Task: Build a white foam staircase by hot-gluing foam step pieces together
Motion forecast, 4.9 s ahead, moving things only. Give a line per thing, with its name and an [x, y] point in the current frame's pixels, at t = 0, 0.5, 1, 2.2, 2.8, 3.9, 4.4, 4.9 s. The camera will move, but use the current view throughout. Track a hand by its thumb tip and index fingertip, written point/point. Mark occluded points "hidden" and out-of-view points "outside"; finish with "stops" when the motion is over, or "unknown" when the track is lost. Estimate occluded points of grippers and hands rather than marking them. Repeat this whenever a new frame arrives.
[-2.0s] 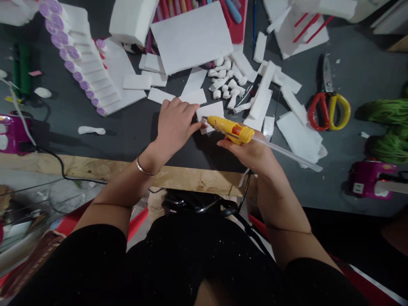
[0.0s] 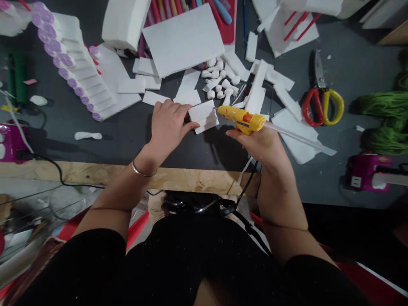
yellow hot glue gun: [242, 119] [233, 122] [223, 128] [253, 105] [253, 102] [260, 101] [261, 100] [240, 109]
white foam step piece: [188, 99] [188, 99] [188, 99] [186, 101] [200, 102] [199, 107] stops
left hand: [202, 124]/[191, 111] [200, 124]/[191, 111] [200, 123]/[192, 113] [186, 108]/[176, 100] [195, 115]/[188, 105] [196, 117]/[193, 110] stops
right hand: [224, 133]/[229, 129] [218, 136]/[224, 134] [209, 143]/[217, 139] [231, 114]/[230, 117] [234, 110]/[230, 106] [241, 104]/[234, 106] [242, 105]/[234, 104] [223, 117]/[219, 112]

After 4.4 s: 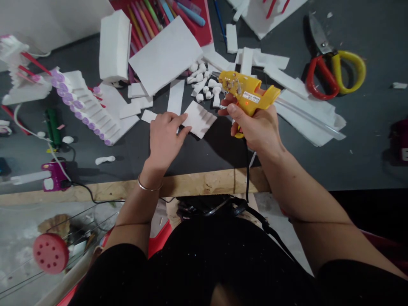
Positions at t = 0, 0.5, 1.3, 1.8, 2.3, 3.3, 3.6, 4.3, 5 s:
yellow hot glue gun: [247, 93] [230, 105] [228, 106] [229, 106] [229, 106] [245, 94] [245, 92] [248, 90] [241, 95]
left hand: [190, 124]/[187, 117] [189, 124]/[186, 117] [189, 125]/[184, 116] [189, 125]/[184, 116] [188, 124]/[183, 117] [201, 142]/[202, 134] [199, 147]/[202, 140] [190, 147]/[196, 143] [191, 149]/[195, 142]
right hand: [225, 104]/[223, 102] [211, 119]/[211, 112] [212, 118]/[209, 115] [213, 117]/[209, 115] [213, 117]/[210, 114] [224, 104]/[223, 100] [224, 104]/[224, 101] [227, 103]/[228, 101] [220, 108]/[222, 105]

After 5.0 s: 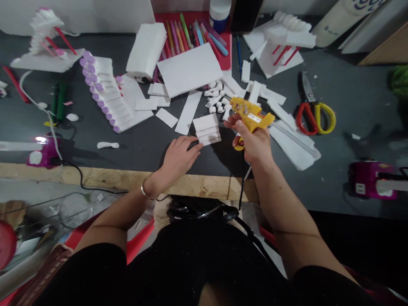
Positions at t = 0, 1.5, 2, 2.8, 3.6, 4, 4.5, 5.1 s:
yellow hot glue gun: [251, 115] [244, 116] [246, 117] [241, 123] [238, 133] [238, 134] [233, 135] [233, 134]
left hand: [196, 151]/[200, 146] [196, 152]/[200, 144] [196, 152]/[201, 144] [196, 152]/[200, 145] [200, 150]/[203, 143] [202, 149]/[203, 141] [203, 151]/[203, 142] [162, 124]/[171, 116]
right hand: [233, 120]/[232, 119] [228, 123]/[227, 123] [230, 123]/[228, 122] [223, 130]/[224, 129] [219, 140]/[220, 142] [220, 140]/[221, 141] [217, 144]/[218, 144] [216, 143]/[219, 143]

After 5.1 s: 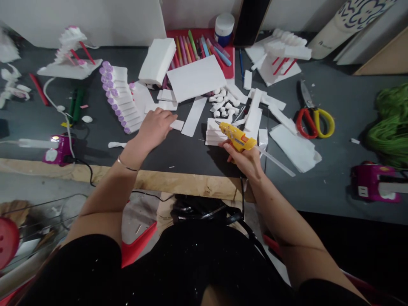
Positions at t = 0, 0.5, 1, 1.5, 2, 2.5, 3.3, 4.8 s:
yellow hot glue gun: [237, 136] [240, 136] [244, 135] [255, 130] [255, 129] [253, 131] [244, 131] [234, 141]
white foam step piece: [175, 123] [201, 115] [206, 120] [210, 111] [214, 122] [209, 116] [211, 112] [204, 111]
left hand: [169, 126]/[178, 119] [199, 121]/[199, 115] [206, 124]/[206, 121] [211, 116]/[212, 108] [214, 127]/[215, 119] [205, 116]/[206, 107] [201, 114]/[199, 111] [209, 133]/[209, 126]
right hand: [221, 144]/[223, 145] [222, 144]/[224, 144] [225, 142]/[228, 142] [236, 135]/[238, 135] [238, 133]/[239, 134] [234, 136]/[234, 140] [227, 138]/[230, 140] [222, 150]/[226, 151]

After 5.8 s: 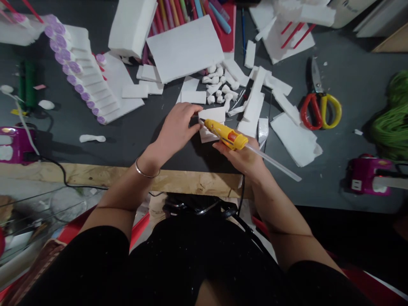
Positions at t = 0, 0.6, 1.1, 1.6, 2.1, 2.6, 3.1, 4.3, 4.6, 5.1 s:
yellow hot glue gun: [226, 134] [227, 134] [231, 132] [234, 131] [239, 129] [243, 127] hidden [242, 123] stops
left hand: [202, 123]/[203, 115] [202, 122]/[203, 115] [203, 123]/[202, 115] [202, 123]/[201, 114] [200, 122]/[199, 113] [198, 121]/[198, 111] [199, 121]/[197, 112] [193, 102]/[190, 95] [192, 106]/[188, 99] [182, 95]/[185, 90]
right hand: [213, 145]/[218, 145] [214, 145]/[218, 144] [216, 142]/[222, 142] [219, 141]/[225, 140] [223, 137]/[230, 141] [227, 137]/[230, 135] unknown

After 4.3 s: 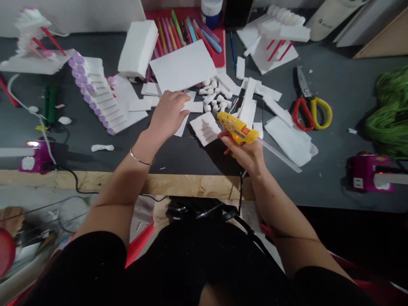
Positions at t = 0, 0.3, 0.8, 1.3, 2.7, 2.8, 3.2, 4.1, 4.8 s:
yellow hot glue gun: [237, 128] [235, 128] [235, 129] [237, 128] [237, 128] [237, 128] [238, 128] [238, 128] [256, 118]
white foam step piece: [193, 107] [190, 109] [190, 105] [199, 114] [199, 115] [199, 115] [199, 116] [200, 115] [205, 116]
left hand: [192, 112]/[189, 106] [191, 115]/[187, 109] [181, 107]/[184, 102] [194, 116]/[195, 111] [195, 118]/[195, 115] [196, 118]/[195, 115] [195, 119]/[195, 115] [192, 110]/[194, 110] [198, 152]/[202, 148]
right hand: [220, 137]/[219, 133] [219, 138]/[218, 135] [220, 137]/[218, 134] [219, 137]/[218, 131] [220, 137]/[219, 133] [220, 137]/[220, 133] [220, 136]/[220, 134] [220, 135]/[219, 133] [235, 125]/[235, 125]

